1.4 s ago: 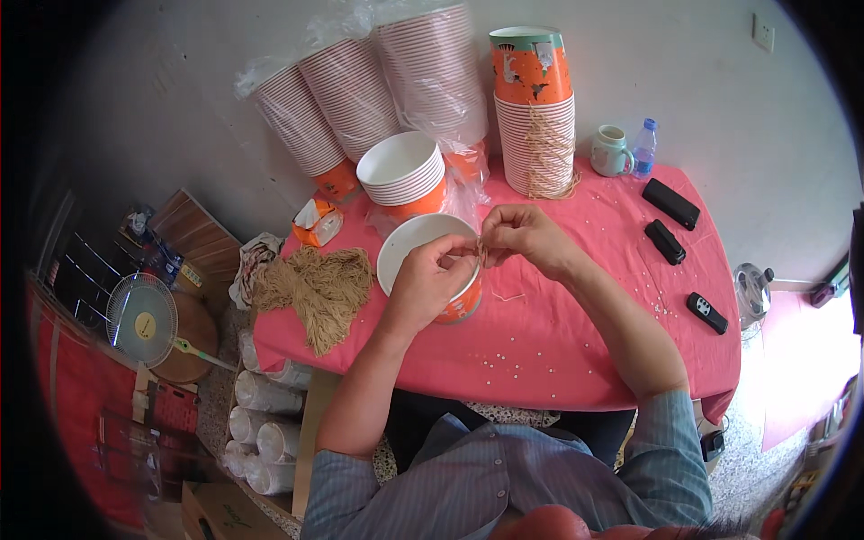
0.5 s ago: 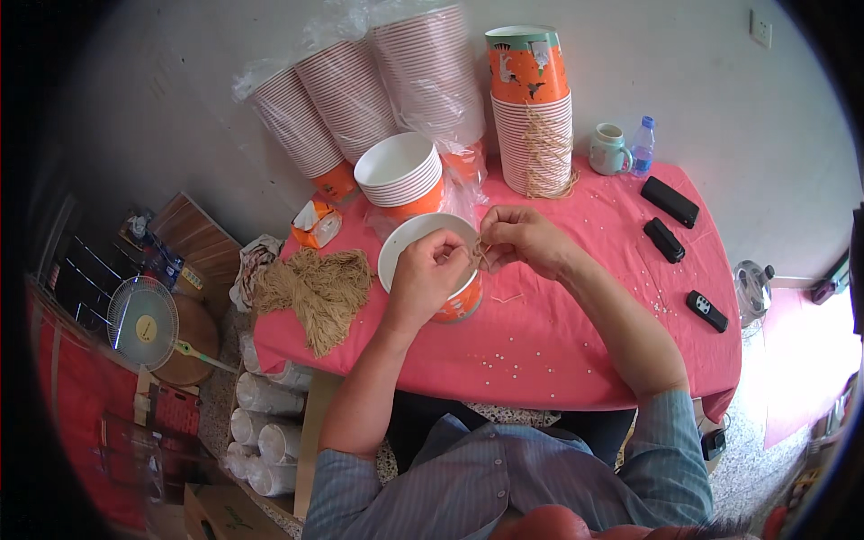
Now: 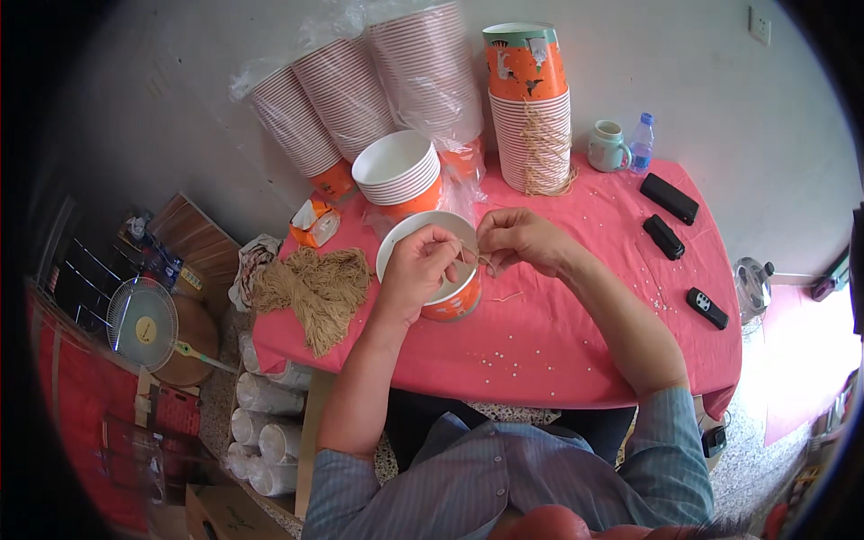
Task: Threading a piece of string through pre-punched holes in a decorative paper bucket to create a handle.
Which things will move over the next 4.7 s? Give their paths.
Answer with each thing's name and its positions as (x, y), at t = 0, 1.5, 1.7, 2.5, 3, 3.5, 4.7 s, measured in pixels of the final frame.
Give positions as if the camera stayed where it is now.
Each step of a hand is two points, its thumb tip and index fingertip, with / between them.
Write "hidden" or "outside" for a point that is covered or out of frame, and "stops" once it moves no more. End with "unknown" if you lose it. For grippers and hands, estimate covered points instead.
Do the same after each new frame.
piece of tan string: (475, 256) (473, 258) (472, 254) (464, 251) (459, 253) (467, 253) (501, 235)
left hand: (457, 243)/(460, 248) (464, 252)/(462, 252) (458, 244)/(456, 245) (457, 242)/(455, 243) (451, 241)/(451, 243) (446, 254)/(444, 253) (493, 259)/(493, 243)
right hand: (482, 242)/(483, 244) (477, 254)/(475, 256) (480, 255)/(479, 256) (471, 253)/(466, 256) (476, 257)/(460, 261) (490, 258)/(489, 264) (517, 220)/(515, 228)

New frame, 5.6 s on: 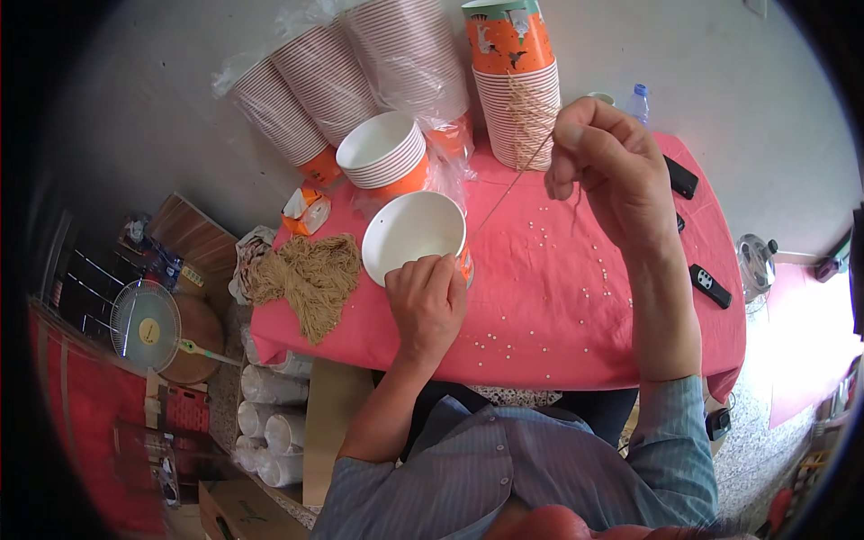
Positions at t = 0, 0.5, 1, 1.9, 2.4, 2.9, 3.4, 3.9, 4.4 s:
orange paper bucket: (416, 246) (414, 247) (414, 245) (451, 245) (490, 242) (506, 235) (493, 235) stops
piece of tan string: (513, 182) (530, 188) (544, 172) (459, 217) (461, 227) (460, 231) (452, 242) (453, 261) (456, 262)
left hand: (456, 267)/(453, 260) (457, 266)/(454, 259) (462, 266)/(454, 262) (417, 259)/(416, 241) (421, 245)/(432, 236) (447, 224)/(449, 229) (434, 240)/(436, 245) stops
right hand: (565, 127)/(553, 142) (645, 123)/(609, 105) (664, 96)/(639, 81) (471, 218)/(468, 213) (476, 228)/(477, 224) (478, 236)/(480, 237) (473, 250)/(475, 253) (471, 261)/(479, 263) (474, 265)/(482, 266)

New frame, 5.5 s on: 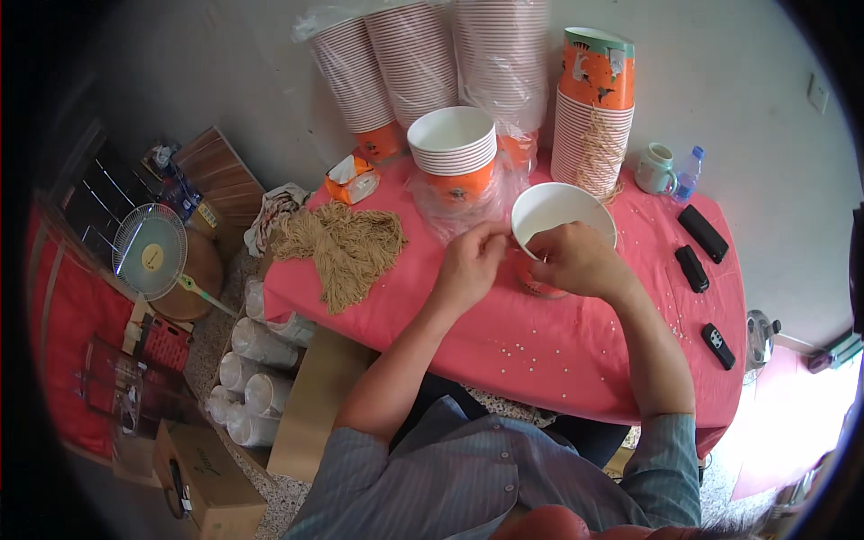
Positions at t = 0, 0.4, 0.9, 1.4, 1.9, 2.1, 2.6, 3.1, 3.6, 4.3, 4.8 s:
orange paper bucket: (560, 238) (553, 239) (549, 244) (552, 249) (552, 249) (552, 249) (558, 260) (566, 271) (558, 263) (554, 261) (558, 267)
piece of tan string: (520, 246) (519, 259) (482, 259) (516, 238) (520, 237) (519, 233) (523, 241) (533, 229) (536, 240) (529, 228) (515, 258)
left hand: (504, 239)/(506, 240) (515, 264)/(511, 253) (446, 248)/(448, 249) (509, 228)/(510, 224) (512, 243)/(515, 242) (509, 240)/(514, 242) (513, 229)/(514, 237) (528, 248)/(528, 255) (518, 242)/(522, 248) (512, 245)/(513, 247) (506, 250)/(511, 250)
right hand: (541, 268)/(536, 258) (531, 271)/(528, 263) (521, 252)/(521, 244) (516, 260)/(509, 245) (530, 215)/(521, 224) (535, 204)/(528, 215) (545, 235)/(529, 202) (553, 210)/(545, 192) (562, 242)/(558, 232) (558, 215)/(558, 212) (536, 269)/(533, 266)

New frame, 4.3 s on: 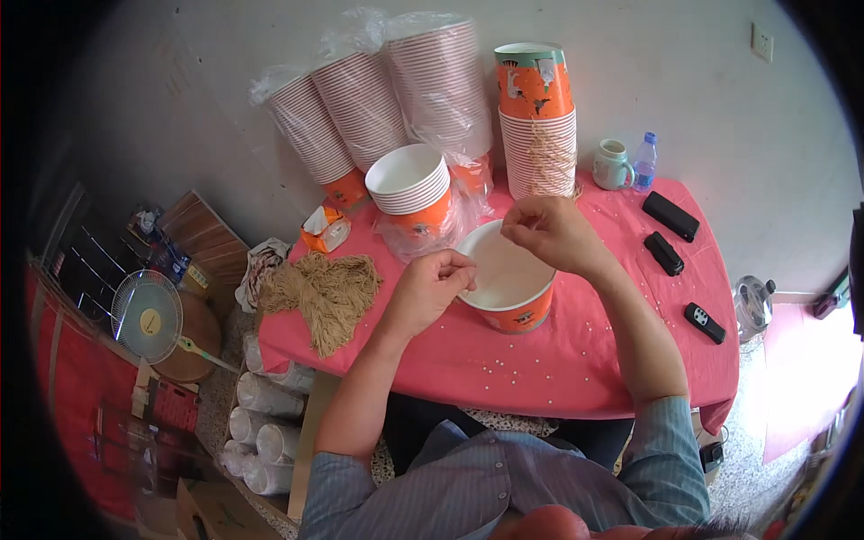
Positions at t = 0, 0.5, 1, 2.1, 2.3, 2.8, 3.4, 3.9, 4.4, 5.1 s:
piece of tan string: (486, 250) (475, 280) (475, 284) (472, 279) (471, 279) (477, 277) (477, 282) (477, 282) (477, 277) (472, 268)
left hand: (473, 268)/(475, 270) (466, 274)/(472, 273) (469, 280)/(477, 278) (462, 269)/(465, 276) (461, 271)/(465, 279) (471, 278)/(477, 282) (469, 283)/(478, 290) (469, 282)/(478, 287) (468, 277)/(476, 277) (444, 270)/(454, 268)
right hand: (510, 232)/(510, 230) (495, 287)/(493, 284) (478, 278)/(470, 275) (491, 273)/(484, 268) (493, 273)/(485, 267) (489, 270)/(483, 264) (489, 274)/(480, 268) (495, 279)/(488, 277) (498, 281)/(489, 277) (504, 273)/(503, 272)

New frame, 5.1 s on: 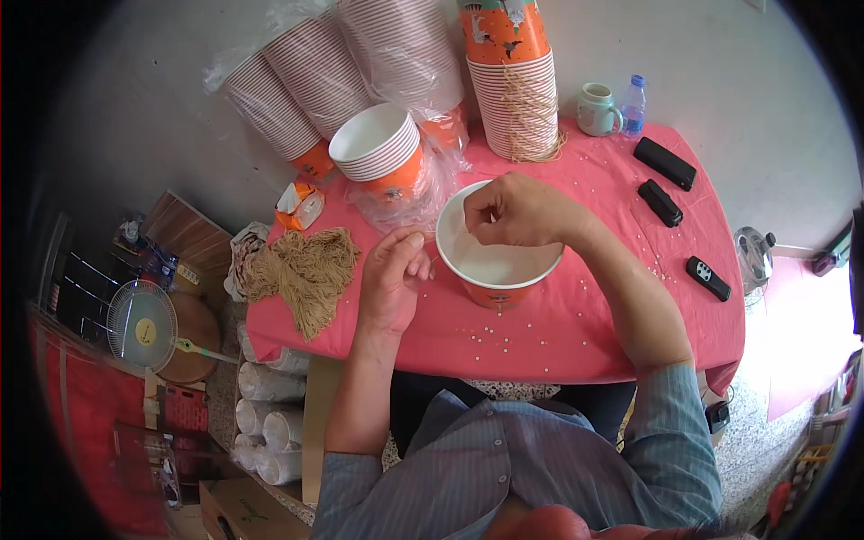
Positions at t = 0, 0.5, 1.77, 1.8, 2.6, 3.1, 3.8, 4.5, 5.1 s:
orange paper bucket: (499, 246) (501, 247) (506, 252) (506, 250) (503, 253) (505, 253) (532, 272) (464, 227) (448, 235)
piece of tan string: (447, 232) (464, 246) (479, 207) (480, 202) (457, 225) (464, 214) (483, 223) (458, 217) (436, 220)
left hand: (415, 238)/(427, 235) (441, 245)/(436, 228) (451, 234)/(448, 231) (444, 238)/(442, 236) (436, 256)/(441, 252) (442, 259)/(449, 255) (471, 278)/(468, 248) (415, 230)/(413, 223) (395, 229)/(399, 220)
right hand: (484, 235)/(482, 234) (486, 229)/(474, 228) (518, 184)/(521, 188) (525, 172)/(528, 176) (484, 205)/(466, 200) (501, 167)/(489, 171) (507, 211)/(489, 207) (507, 220)/(490, 208) (484, 244)/(467, 212)

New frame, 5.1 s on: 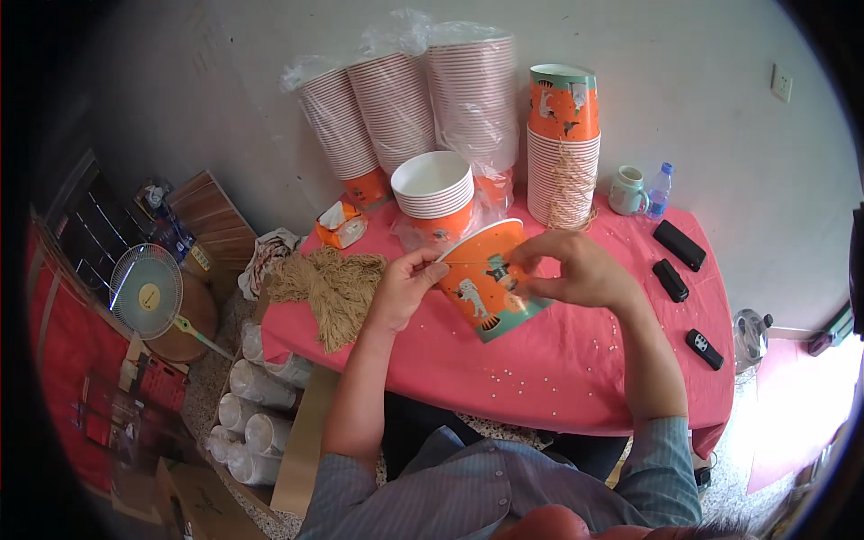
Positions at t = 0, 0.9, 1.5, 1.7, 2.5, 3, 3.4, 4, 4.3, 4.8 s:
orange paper bucket: (494, 279) (544, 185) (582, 59) (563, 79) (563, 101) (562, 102) (551, 100) stops
orange paper bucket: (432, 181) (432, 181) (432, 181) (432, 181) (432, 181) (432, 181) (432, 181) (429, 179) (423, 161) (501, 222)
left hand: (445, 265)/(449, 258) (497, 238)/(495, 242) (512, 264)/(510, 259) (508, 265)/(506, 258) (507, 265)/(506, 259) (494, 253)/(492, 247) (427, 219)/(422, 199) (428, 223)/(423, 198) (436, 225)/(429, 196) (398, 212)/(389, 195)
right hand: (527, 292)/(517, 262) (610, 173)/(594, 175) (628, 33)/(624, 51) (589, 38)/(595, 57) (591, 64)/(597, 84) (545, 75)/(546, 67) (541, 80)/(542, 62) (438, 200)/(444, 196) (429, 180)/(434, 173) (537, 258)/(534, 248)

